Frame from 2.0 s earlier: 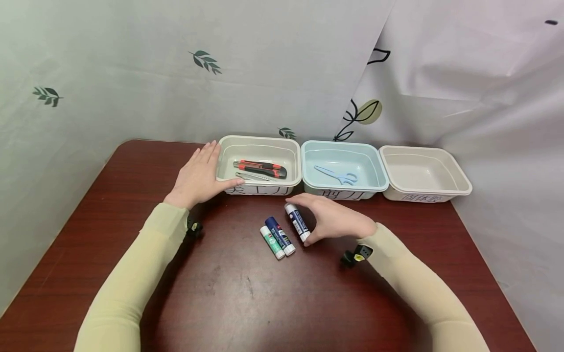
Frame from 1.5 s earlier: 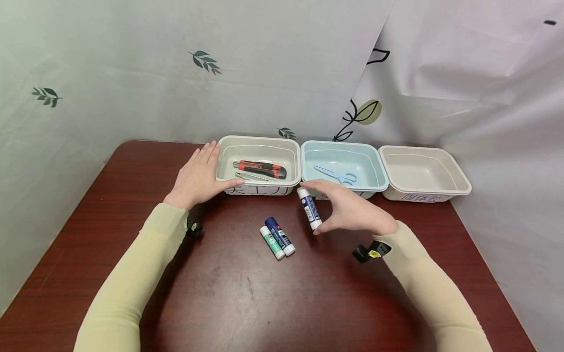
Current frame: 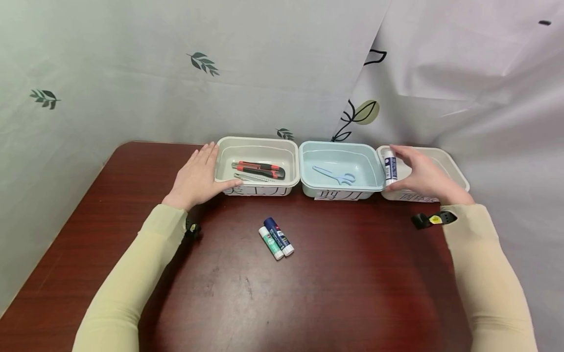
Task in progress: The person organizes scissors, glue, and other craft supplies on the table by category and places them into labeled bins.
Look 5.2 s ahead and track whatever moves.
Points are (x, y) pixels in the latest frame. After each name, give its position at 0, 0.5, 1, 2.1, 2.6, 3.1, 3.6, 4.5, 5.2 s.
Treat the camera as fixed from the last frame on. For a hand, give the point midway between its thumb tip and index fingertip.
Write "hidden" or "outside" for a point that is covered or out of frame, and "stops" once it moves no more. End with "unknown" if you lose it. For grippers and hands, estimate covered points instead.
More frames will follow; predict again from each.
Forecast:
blue glue stick with white cap: (390, 168) (430, 180) stops
right hand: (388, 168) (407, 155) (409, 149) (366, 155) (337, 169) (307, 188) (293, 196) (271, 230) (272, 228)

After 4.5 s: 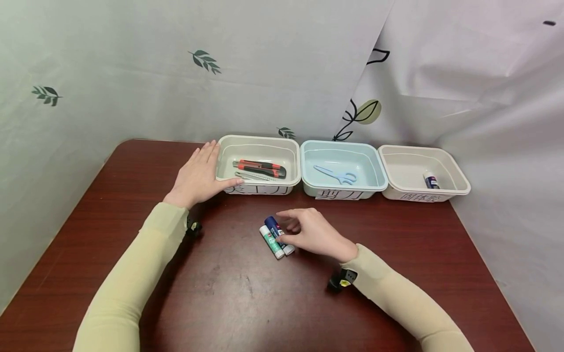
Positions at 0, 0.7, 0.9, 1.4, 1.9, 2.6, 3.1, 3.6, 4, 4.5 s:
dark blue glue stick with blue cap: (279, 235) (283, 231) (283, 231) (283, 231) (289, 221) (305, 212) (321, 204) (340, 195) (355, 191) (375, 187)
right hand: (272, 229) (272, 227) (274, 227) (274, 227) (280, 218) (298, 206) (314, 198) (334, 188) (351, 183) (372, 178)

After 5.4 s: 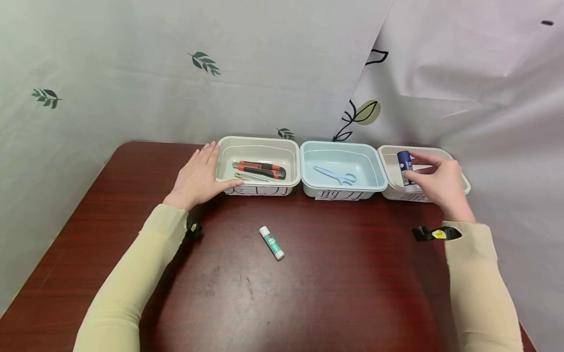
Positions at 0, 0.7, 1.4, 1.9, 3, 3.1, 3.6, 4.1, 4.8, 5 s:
dark blue glue stick with blue cap: (407, 170) (420, 164) (422, 180) stops
right hand: (407, 162) (419, 154) (428, 154) (425, 146) (394, 142) (390, 143) (363, 152) (332, 168) (298, 202) (292, 209)

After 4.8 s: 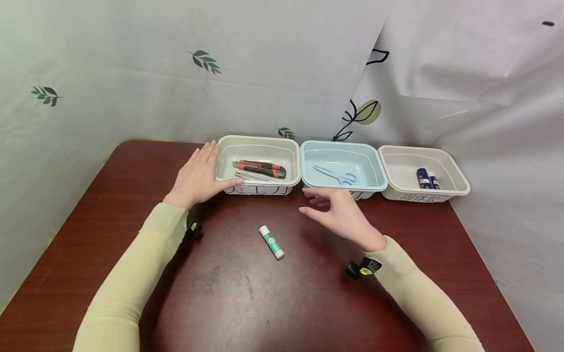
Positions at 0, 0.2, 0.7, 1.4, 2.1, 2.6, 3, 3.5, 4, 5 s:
green and white glue stick: (271, 242) (271, 242) (271, 242) (271, 242) (270, 243) (278, 240) (286, 234) (293, 228) (306, 212) (347, 183)
right hand: (298, 202) (292, 209) (282, 221) (264, 242) (261, 244) (272, 241) (279, 237) (287, 228) (302, 214) (346, 182)

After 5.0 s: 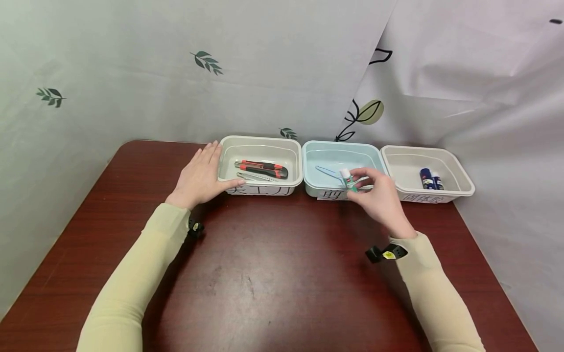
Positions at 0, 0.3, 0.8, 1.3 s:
green and white glue stick: (350, 184) (366, 172) (398, 149) (424, 142)
right hand: (348, 183) (365, 172) (399, 148) (425, 139)

